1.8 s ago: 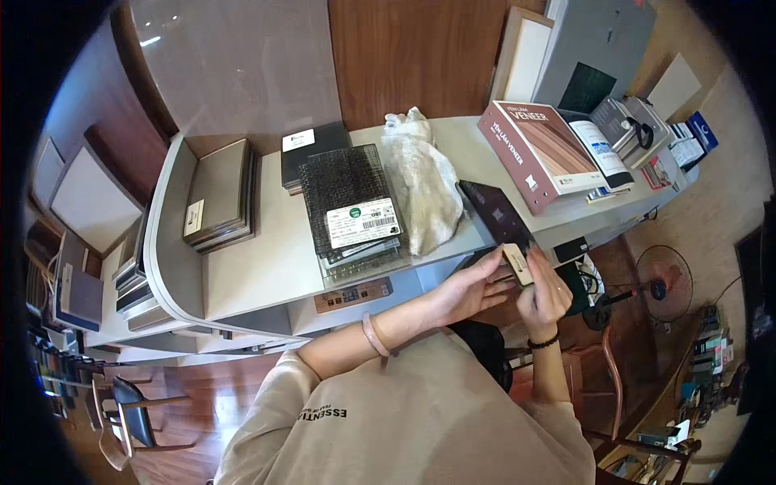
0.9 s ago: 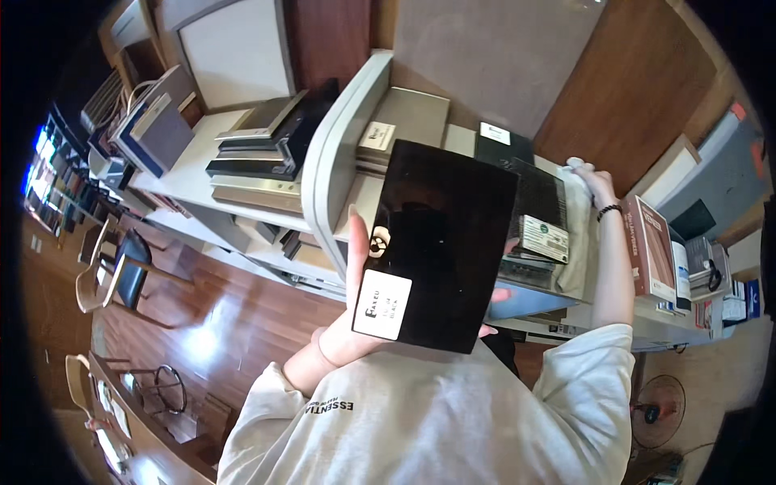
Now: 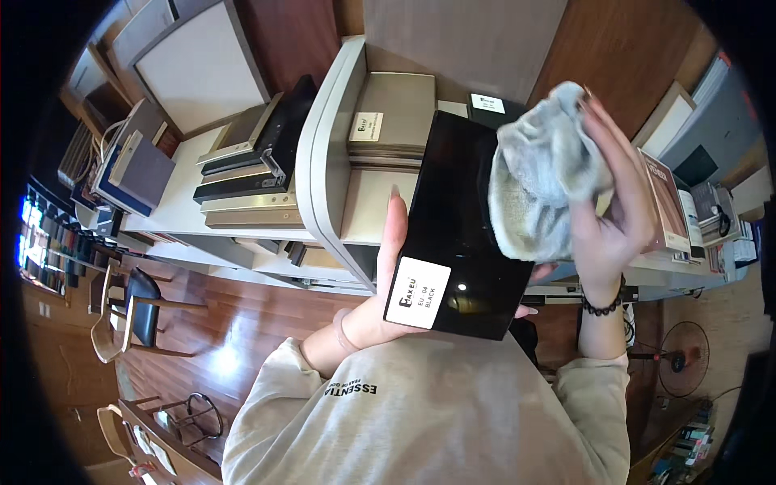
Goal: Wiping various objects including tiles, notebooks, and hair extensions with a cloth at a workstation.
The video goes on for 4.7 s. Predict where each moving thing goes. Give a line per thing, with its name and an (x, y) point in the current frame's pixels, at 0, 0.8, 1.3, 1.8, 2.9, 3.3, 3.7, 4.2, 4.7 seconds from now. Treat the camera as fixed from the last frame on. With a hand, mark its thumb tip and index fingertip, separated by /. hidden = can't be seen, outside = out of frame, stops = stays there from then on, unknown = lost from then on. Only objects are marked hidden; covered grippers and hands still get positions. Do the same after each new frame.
glossy black tile with white label: (467, 228) (539, 259) (535, 274) (530, 276) (544, 286) (531, 265) (509, 253) (479, 236) (466, 252)
small crumpled grey-white cloth: (546, 176) (505, 344) (481, 380) (514, 312) (536, 379) (649, 200) (605, 160) stops
folded cream terry towel: (607, 194) (607, 194) (607, 194) (607, 194) (607, 194) (607, 194) (582, 182) (646, 140) (498, 211)
left hand: (384, 182)/(510, 193) (433, 238)/(530, 237) (439, 256)/(541, 276) (444, 251)/(528, 256) (475, 253)/(547, 260) (492, 225)/(567, 233) unknown
right hand: (572, 171)/(588, 116) (520, 332)/(511, 322) (481, 373)/(477, 373) (510, 340)/(503, 327) (548, 375)/(536, 366) (663, 190)/(652, 172) (580, 171)/(590, 159) (660, 147)/(670, 134) (524, 286)/(500, 239)

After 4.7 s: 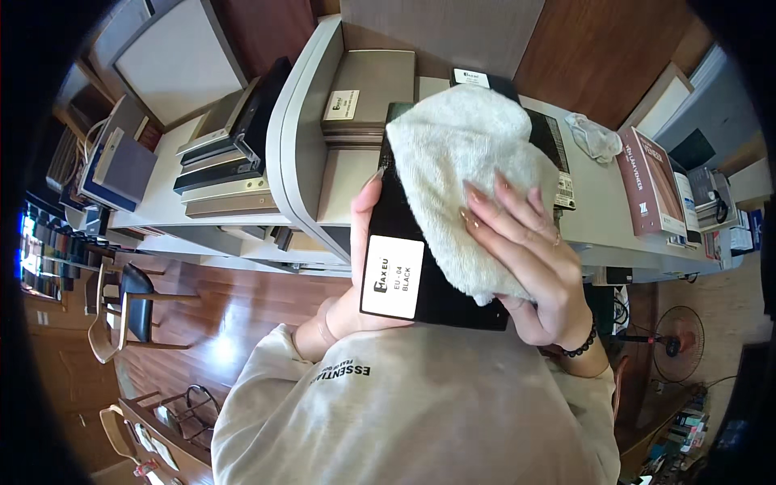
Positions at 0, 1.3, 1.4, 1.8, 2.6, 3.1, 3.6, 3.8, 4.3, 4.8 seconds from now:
glossy black tile with white label: (439, 233) (484, 172) (509, 177) (456, 311) (476, 261) (479, 234) (504, 246) (494, 253) (466, 237) (417, 222)
folded cream terry towel: (473, 188) (427, 228) (439, 225) (475, 161) (531, 201) (478, 281) (700, 238) (548, 237) (538, 234) (643, 226)
left hand: (364, 179)/(427, 150) (402, 191)/(537, 196) (410, 206)/(539, 214) (425, 278)/(521, 270) (432, 287)/(531, 269) (399, 222)/(482, 216) (455, 218)/(540, 225) (410, 244)/(513, 242) (343, 217)/(468, 213) (395, 280)/(439, 235)
right hand: (501, 269)/(473, 219) (424, 346)/(390, 318) (417, 343)/(382, 305) (462, 229)/(457, 151) (542, 240)/(548, 180) (496, 368)/(482, 325) (632, 294)/(611, 199) (511, 278)/(571, 169) (535, 177)/(532, 164) (708, 225)/(705, 226)

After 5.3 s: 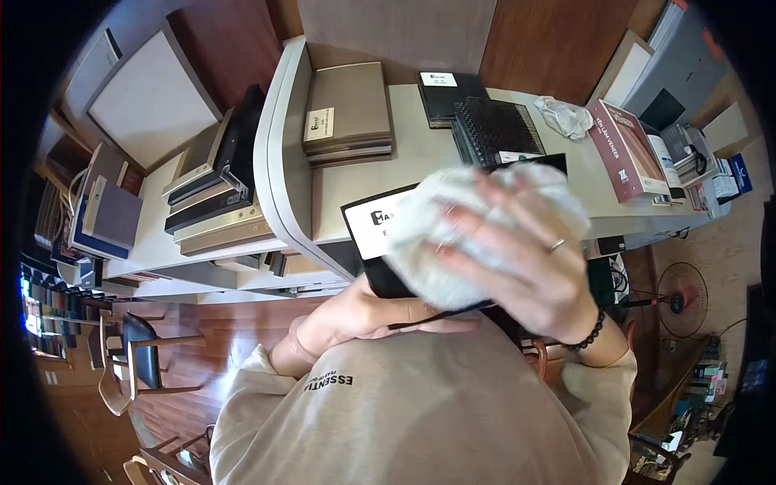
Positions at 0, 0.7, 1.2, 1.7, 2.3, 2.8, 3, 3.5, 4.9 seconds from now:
glossy black tile with white label: (455, 236) (501, 206) (490, 223) (436, 203) (382, 151) (361, 144) (349, 130) (346, 115) (349, 101)
folded cream terry towel: (479, 233) (638, 252) (531, 200) (542, 166) (446, 273) (432, 239) (413, 220) (412, 227) (588, 159)
left hand: (440, 309)/(459, 237) (502, 273)/(509, 207) (496, 296)/(527, 252) (448, 284)/(452, 214) (396, 180)/(402, 163) (365, 158)/(369, 147) (355, 163)/(363, 153) (357, 151)/(371, 142) (505, 226)/(472, 170)
right hand: (473, 261)/(445, 255) (664, 272)/(660, 243) (509, 254)/(502, 214) (576, 190)/(558, 145) (467, 222)/(433, 215) (399, 188)/(395, 192) (390, 166)/(386, 169) (391, 169)/(394, 159) (573, 118)/(577, 102)

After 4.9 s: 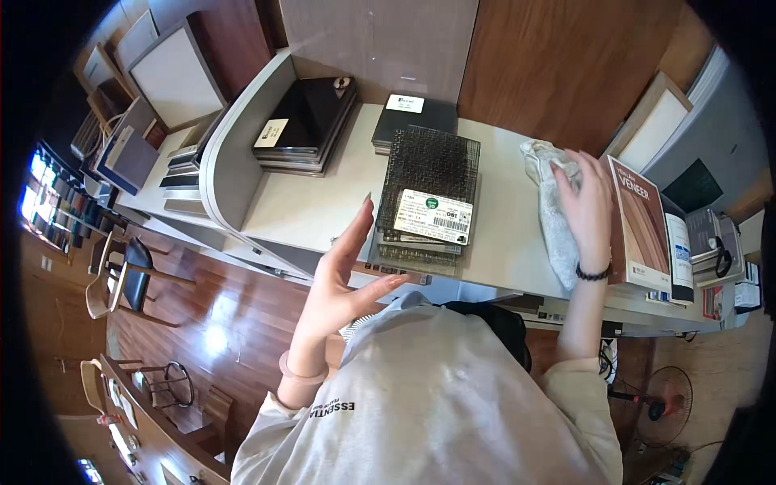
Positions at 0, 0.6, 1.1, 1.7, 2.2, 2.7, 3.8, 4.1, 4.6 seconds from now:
small crumpled grey-white cloth: (543, 158) (551, 117) (351, 170) (342, 193) (273, 228) (383, 112) (548, 275) (526, 230) (561, 214)
left hand: (393, 272)/(371, 203) (320, 300)/(333, 282) (258, 305)/(279, 295) (224, 299)/(247, 291) (215, 303)/(238, 298) (215, 316)/(239, 312) (348, 282)/(361, 216) (405, 283)/(386, 196) (416, 279)/(394, 203)
right hand: (559, 172)/(572, 153) (564, 140)/(589, 92) (358, 179)/(352, 156) (349, 212)/(351, 185) (285, 244)/(269, 222) (374, 114)/(378, 103) (546, 274)/(564, 257) (522, 240)/(530, 217) (524, 242)/(518, 210)

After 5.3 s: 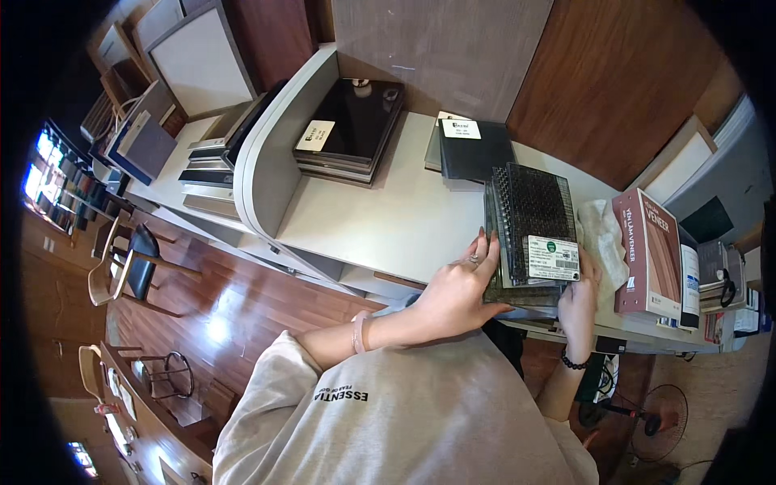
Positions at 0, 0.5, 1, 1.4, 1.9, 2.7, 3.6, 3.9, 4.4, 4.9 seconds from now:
small crumpled grey-white cloth: (588, 242) (588, 242) (588, 242) (588, 242) (588, 242) (588, 242) (588, 242) (597, 236) (563, 262) (433, 224)
left hand: (502, 307)/(490, 238) (488, 205)/(441, 132) (452, 176)/(428, 144) (473, 192)/(448, 150) outside outside outside/(674, 383) (306, 457)/(603, 240) (287, 257)/(338, 179) (417, 245)/(422, 207)
right hand: (573, 287)/(567, 253) (574, 288)/(570, 254) (576, 286)/(573, 249) (576, 282)/(570, 248) (588, 272)/(582, 241) (590, 274)/(608, 243) (599, 280)/(618, 261) (596, 278)/(601, 249) (592, 334)/(622, 327) (489, 288)/(490, 266)

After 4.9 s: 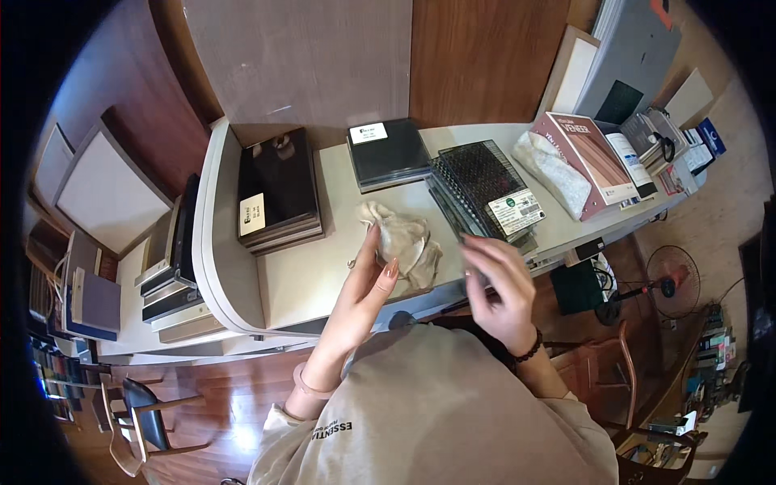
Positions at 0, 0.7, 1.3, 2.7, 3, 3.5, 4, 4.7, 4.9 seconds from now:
small crumpled grey-white cloth: (403, 242) (426, 235) stops
left hand: (395, 267)/(377, 231) (416, 266)/(398, 227) (497, 263)/(482, 210) (467, 257)/(472, 277) (463, 251)/(471, 280) (464, 234)/(481, 276) (479, 228)/(493, 273) (467, 206)/(474, 213) (441, 173)/(442, 180)
right hand: (475, 267)/(467, 250) (558, 232)/(562, 211) (553, 224)/(549, 202) (495, 265)/(488, 201) (491, 265)/(486, 204) (493, 246)/(487, 191) (507, 231)/(488, 188) (514, 203)/(494, 173) (515, 200)/(497, 171)

